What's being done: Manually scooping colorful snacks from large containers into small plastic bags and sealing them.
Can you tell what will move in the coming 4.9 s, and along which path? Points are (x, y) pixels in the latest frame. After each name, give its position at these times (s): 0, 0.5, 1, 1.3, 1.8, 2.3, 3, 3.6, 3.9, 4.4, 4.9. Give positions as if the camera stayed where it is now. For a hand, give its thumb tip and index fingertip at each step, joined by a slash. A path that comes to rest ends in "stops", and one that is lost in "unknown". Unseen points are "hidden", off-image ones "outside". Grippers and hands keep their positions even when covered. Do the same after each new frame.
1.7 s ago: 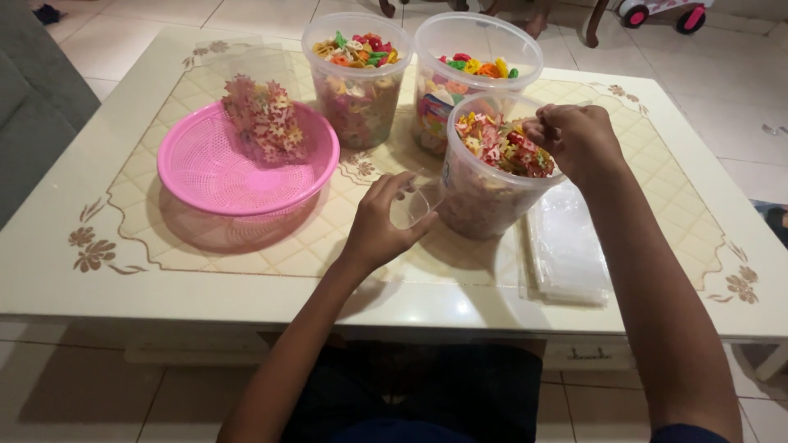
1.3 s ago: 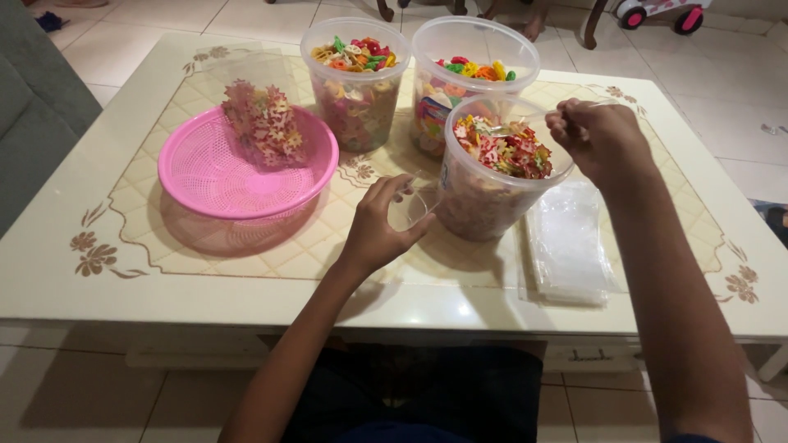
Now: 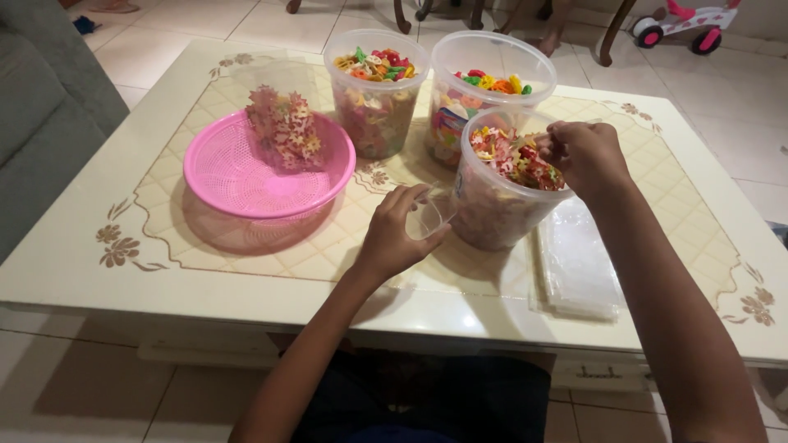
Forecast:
small clear plastic snack bag: (422, 221) (424, 220) (426, 223) (425, 224) (428, 223) (422, 223) (439, 218) (421, 224) stops
metal spoon: (536, 138) (553, 138) (558, 123) (540, 140) (528, 144) (540, 138) (492, 177) (525, 137) (545, 132) (549, 135) (575, 113)
right hand: (550, 130)/(545, 133) (574, 130)/(568, 131) (571, 105)/(561, 116) (548, 127)/(540, 136) (534, 129)/(529, 137) (557, 124)/(549, 129) (504, 149)/(494, 157) (528, 123)/(523, 130) (562, 113)/(553, 120) (564, 123)/(550, 132) (582, 92)/(568, 104)

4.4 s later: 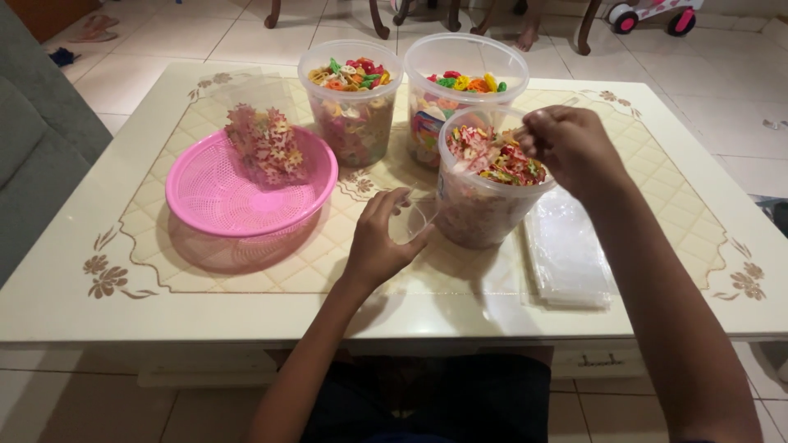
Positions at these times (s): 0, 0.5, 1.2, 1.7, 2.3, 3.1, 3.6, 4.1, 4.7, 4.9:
small clear plastic snack bag: (405, 226) (406, 227) (402, 231) (411, 231) (404, 230) (411, 225) (411, 224) (411, 223) (422, 218) (395, 237)
metal spoon: (523, 129) (548, 105) (528, 129) (513, 144) (532, 134) (555, 107) (516, 138) (541, 123) (471, 171) (533, 113)
left hand: (434, 229)/(409, 191) (434, 229)/(409, 194) (427, 233)/(403, 196) (437, 234)/(412, 197) (430, 230)/(405, 194) (434, 227)/(414, 192) (436, 227)/(411, 191) (436, 226)/(411, 191) (445, 230)/(423, 188) (413, 209)/(404, 180)
right hand: (536, 117)/(524, 126) (549, 85)/(536, 98) (541, 115)/(532, 120) (508, 128)/(503, 136) (540, 120)/(532, 126) (563, 94)/(556, 92) (524, 122)/(518, 131) (562, 108)/(553, 115) (473, 149)/(470, 161) (537, 100)/(552, 85)

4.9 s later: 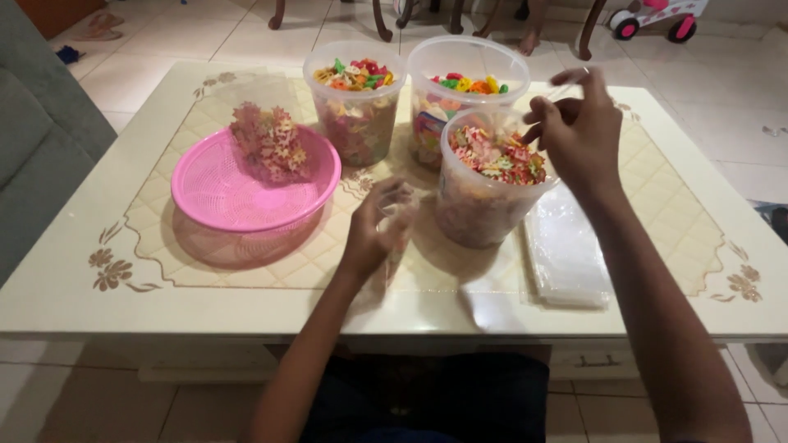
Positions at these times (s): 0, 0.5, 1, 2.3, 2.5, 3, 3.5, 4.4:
small clear plastic snack bag: (394, 236) (399, 253) (406, 231) (389, 228) (395, 232) (387, 237) (383, 235) (404, 217)
metal spoon: (531, 114) (487, 145) stops
left hand: (412, 209)/(404, 181) (345, 183)/(390, 165) (390, 193)/(392, 174) (404, 230)/(400, 222) (408, 239)/(409, 225) (404, 228)/(403, 231) (391, 217)/(397, 219) (406, 246)/(401, 218)
right hand: (536, 103)/(551, 88) (590, 106)/(624, 76) (402, 261)/(410, 242) (384, 237)/(388, 240) (393, 225)/(395, 240) (393, 235)/(400, 245) (388, 237)/(390, 247) (396, 238)/(405, 231)

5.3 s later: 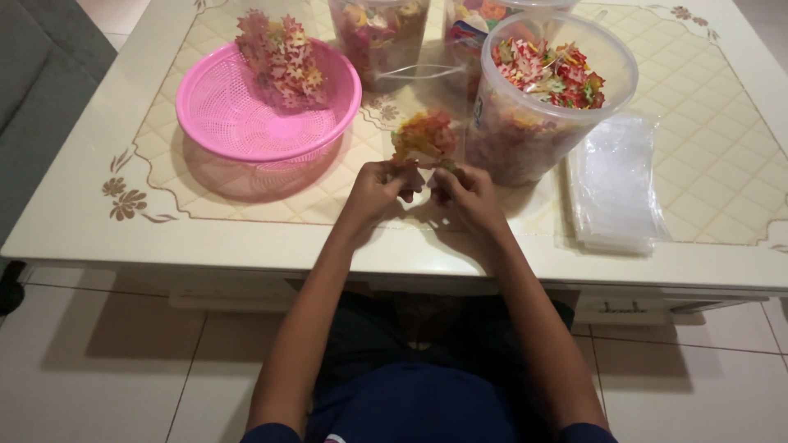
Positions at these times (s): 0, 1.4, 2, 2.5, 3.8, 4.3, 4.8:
small clear plastic snack bag: (424, 133) (416, 162) (416, 168) (414, 163) (415, 154) (415, 143) (414, 147)
left hand: (410, 176)/(421, 180) (434, 163)/(423, 165) (427, 162)/(419, 161) (426, 162)/(422, 148) (424, 161)/(422, 136) (432, 169)/(420, 151) (423, 172)/(417, 136)
right hand: (436, 171)/(437, 185) (419, 169)/(423, 180) (417, 164)/(430, 184) (411, 161)/(418, 177) (411, 167)/(416, 161) (415, 181)/(422, 161) (406, 193)/(415, 184)

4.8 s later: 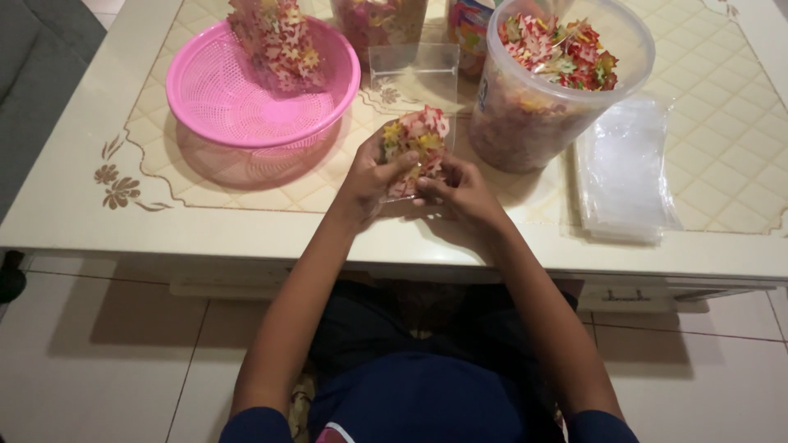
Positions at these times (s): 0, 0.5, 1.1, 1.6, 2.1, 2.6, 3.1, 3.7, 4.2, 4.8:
small clear plastic snack bag: (414, 133) (407, 145) (409, 145) (422, 147) (429, 149) stops
metal spoon: (558, 21) (558, 21) (558, 21) (605, 6) (580, 40) (577, 34) (593, 38) (590, 37) (591, 39) (577, 39)
left hand: (423, 160)/(417, 122) (429, 166)/(421, 109) (409, 153)/(426, 131) (393, 170)/(421, 136) (397, 179)/(424, 136) (396, 178)/(421, 136) (396, 177)/(421, 135) (397, 177)/(422, 138) (400, 174)/(422, 139) (399, 181)/(424, 139)
right hand: (405, 182)/(415, 172) (407, 172)/(416, 182) (597, 4)/outside (658, 7)/(627, 2) (592, 47)/(584, 46) (601, 31)/(573, 33) (614, 29)/(608, 27) (613, 31)/(605, 27) (622, 35)/(607, 35) (586, 34)/(587, 35)

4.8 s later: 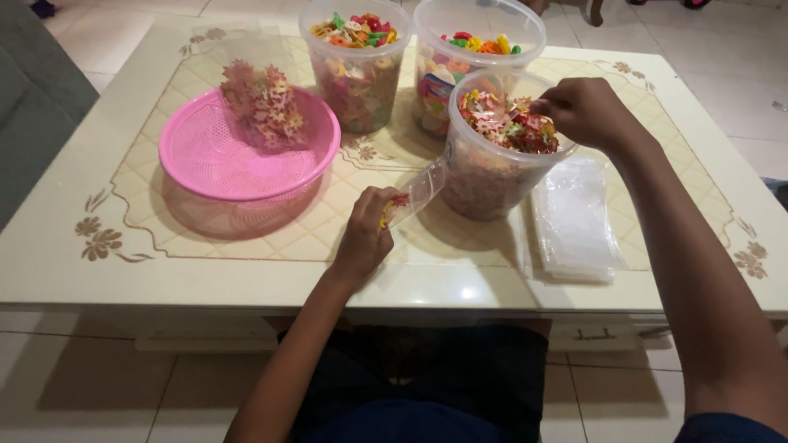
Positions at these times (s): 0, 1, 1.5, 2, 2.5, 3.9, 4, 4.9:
metal spoon: (523, 113) (534, 98) (519, 123) (551, 113) (514, 140) (534, 115) (535, 114) (466, 159)
right hand: (531, 109)/(533, 109) (581, 93)/(547, 93) (548, 117)/(527, 126) (576, 111)/(566, 112) (548, 133)/(535, 135) (560, 113)/(549, 118) (558, 114)/(549, 117) (496, 147)/(491, 155)

